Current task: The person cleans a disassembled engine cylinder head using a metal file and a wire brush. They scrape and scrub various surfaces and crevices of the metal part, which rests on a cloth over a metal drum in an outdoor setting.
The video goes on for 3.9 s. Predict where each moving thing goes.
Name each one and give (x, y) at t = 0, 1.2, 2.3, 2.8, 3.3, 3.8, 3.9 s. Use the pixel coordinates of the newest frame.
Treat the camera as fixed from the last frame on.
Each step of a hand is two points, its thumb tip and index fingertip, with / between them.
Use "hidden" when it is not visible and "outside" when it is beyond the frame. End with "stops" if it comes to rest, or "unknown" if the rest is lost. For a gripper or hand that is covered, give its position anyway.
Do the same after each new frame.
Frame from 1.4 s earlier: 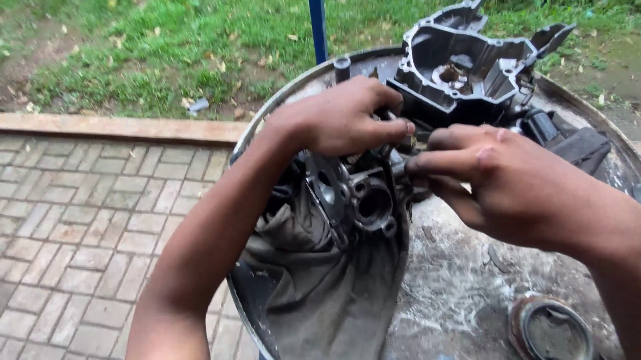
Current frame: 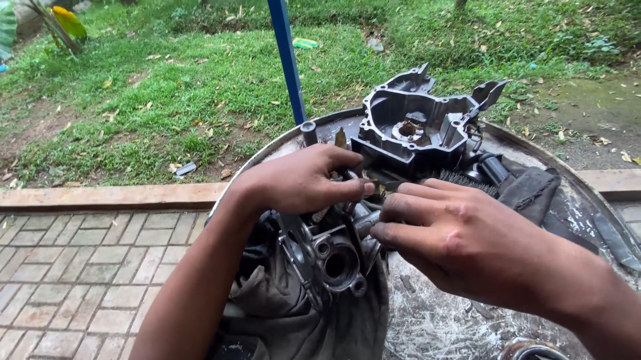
left hand: (371, 187)/(368, 165) (374, 188)/(362, 193) (373, 187)/(348, 195) stops
right hand: (389, 238)/(376, 236) (385, 240)/(381, 238) (388, 231)/(368, 228) (386, 232)/(368, 228) (392, 238)/(363, 226) stops

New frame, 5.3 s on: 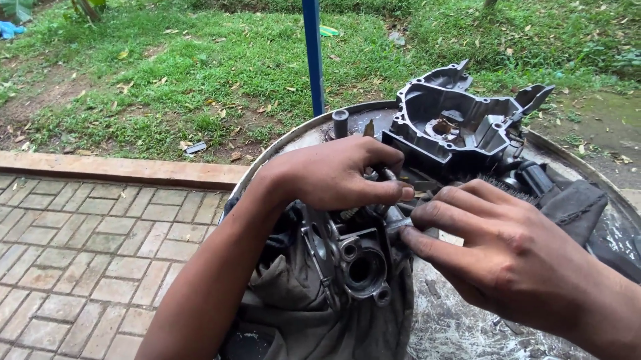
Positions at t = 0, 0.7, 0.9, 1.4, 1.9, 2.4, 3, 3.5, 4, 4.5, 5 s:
metal engine cylinder head: (356, 243) (353, 245) (353, 245) (353, 247) (349, 248) (349, 248) (349, 249) (346, 249) stops
left hand: (411, 195)/(396, 185) (414, 197)/(395, 193) (413, 198)/(392, 194) (410, 198)/(395, 192) (409, 199)/(404, 195) (405, 197)/(391, 195) (402, 201)/(381, 196) (399, 200)/(378, 197) stops
right hand: (429, 245)/(405, 235) (431, 241)/(413, 234) (427, 242)/(412, 234) (442, 238)/(409, 235) (418, 244)/(409, 235) (414, 264)/(408, 244) (416, 264)/(405, 258) (415, 266)/(399, 257) (412, 267)/(397, 256) (411, 267)/(399, 257) (425, 277)/(400, 258)

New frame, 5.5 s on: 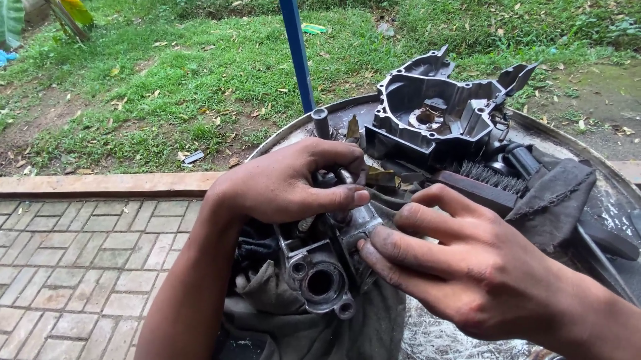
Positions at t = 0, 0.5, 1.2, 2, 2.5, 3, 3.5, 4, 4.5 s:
metal engine cylinder head: (319, 254) (317, 254) (316, 254) (315, 255) (317, 253) (319, 255) (320, 253) (322, 249) (328, 243)
small thin metal file: hidden hidden hidden hidden hidden (357, 238) (358, 248) (359, 240) (375, 222)
left hand: (369, 198)/(348, 195) (365, 198)/(349, 194) (362, 198)/(346, 194) (361, 198)/(342, 196) (362, 196)/(348, 194) (363, 195)/(341, 193) (363, 189)/(338, 191) (358, 179)/(338, 186) (359, 168)/(341, 180)
right hand: (390, 270)/(367, 252) (382, 267)/(361, 249) (376, 262)/(361, 246) (375, 256)/(365, 251) (372, 255)/(371, 251) (381, 271)/(369, 234) (376, 270)/(368, 241) (374, 263)/(368, 236) (387, 241)/(385, 217)

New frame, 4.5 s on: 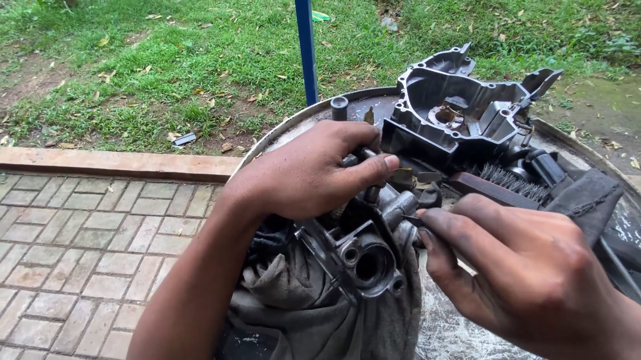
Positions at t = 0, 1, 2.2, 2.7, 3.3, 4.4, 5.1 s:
metal engine cylinder head: (355, 241) (358, 226) (358, 226) (359, 227) (356, 222) (360, 223) (355, 218)
small thin metal file: (414, 222) hidden (386, 257) (386, 258) (390, 242) (390, 251) (389, 231)
left hand: (396, 163)/(370, 174) (398, 150)/(363, 169) (397, 150)/(359, 167) (397, 151)/(362, 169) (395, 146)/(371, 166) (397, 150)/(367, 167) (392, 141)/(364, 163)
right hand: (426, 243)/(425, 217) (406, 275)/(394, 247) (411, 286)/(397, 256) (410, 285)/(396, 257) (405, 260)/(395, 236) (408, 273)/(395, 248) (406, 251)/(397, 228)

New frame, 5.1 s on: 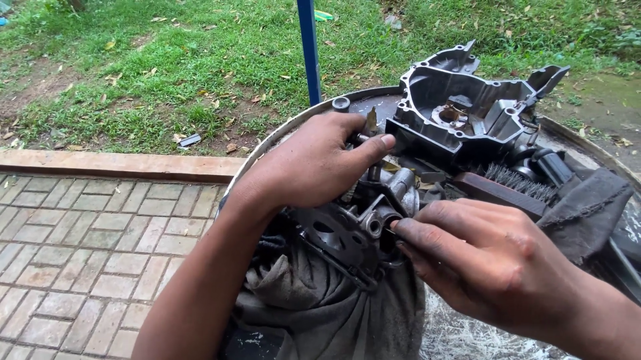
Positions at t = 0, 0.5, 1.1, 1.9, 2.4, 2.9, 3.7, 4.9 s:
metal engine cylinder head: (358, 218) (358, 213) (360, 216) (364, 238) (363, 241) (366, 240) (370, 225) (369, 223)
small thin metal file: (392, 231) (393, 223) (393, 226) (421, 209) (414, 226) (407, 243) (420, 222) (434, 238)
left hand: (395, 140)/(366, 162) (393, 133)/(362, 156) (397, 136)/(366, 158) (411, 167)/(374, 177) (414, 171)/(391, 177) (413, 171)/(372, 177) (416, 154)/(384, 166) (420, 154)/(394, 164)
right hand: (409, 252)/(400, 228) (413, 244)/(402, 221) (412, 247)/(401, 227) (443, 222)/(428, 198) (432, 249)/(410, 215) (427, 266)/(426, 252) (435, 242)/(428, 219) (457, 255)/(453, 245)

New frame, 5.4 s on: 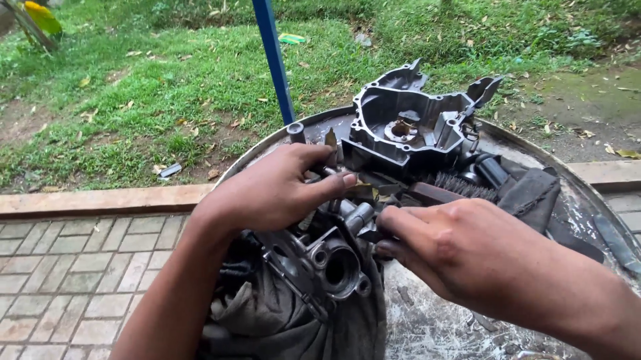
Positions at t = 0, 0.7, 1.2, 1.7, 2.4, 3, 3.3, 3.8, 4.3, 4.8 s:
metal engine cylinder head: (320, 246) (317, 265) (315, 271) (313, 270) (313, 268) (305, 269) (299, 246) (290, 231) stops
small thin metal file: (371, 236) (388, 267) (372, 263) (369, 272) (367, 276) (360, 287) (362, 267) (348, 269) (348, 269) (351, 275)
left hand: (358, 180)/(342, 192) (352, 201)/(345, 203) (351, 206)/(338, 211) (350, 207)/(334, 212) (349, 206)/(331, 211) (339, 205)/(325, 211) (320, 185)/(320, 194) (303, 163)/(309, 175) (297, 159)/(305, 166) (301, 160)/(302, 174)
right hand: (384, 252)/(402, 245) (416, 283)/(406, 277) (406, 280)/(402, 283) (407, 288)/(406, 296) (404, 298)/(397, 299) (382, 302)/(396, 302) (380, 286)/(392, 281) (380, 300)/(383, 293) (376, 301)/(377, 293) (377, 297)/(385, 294)

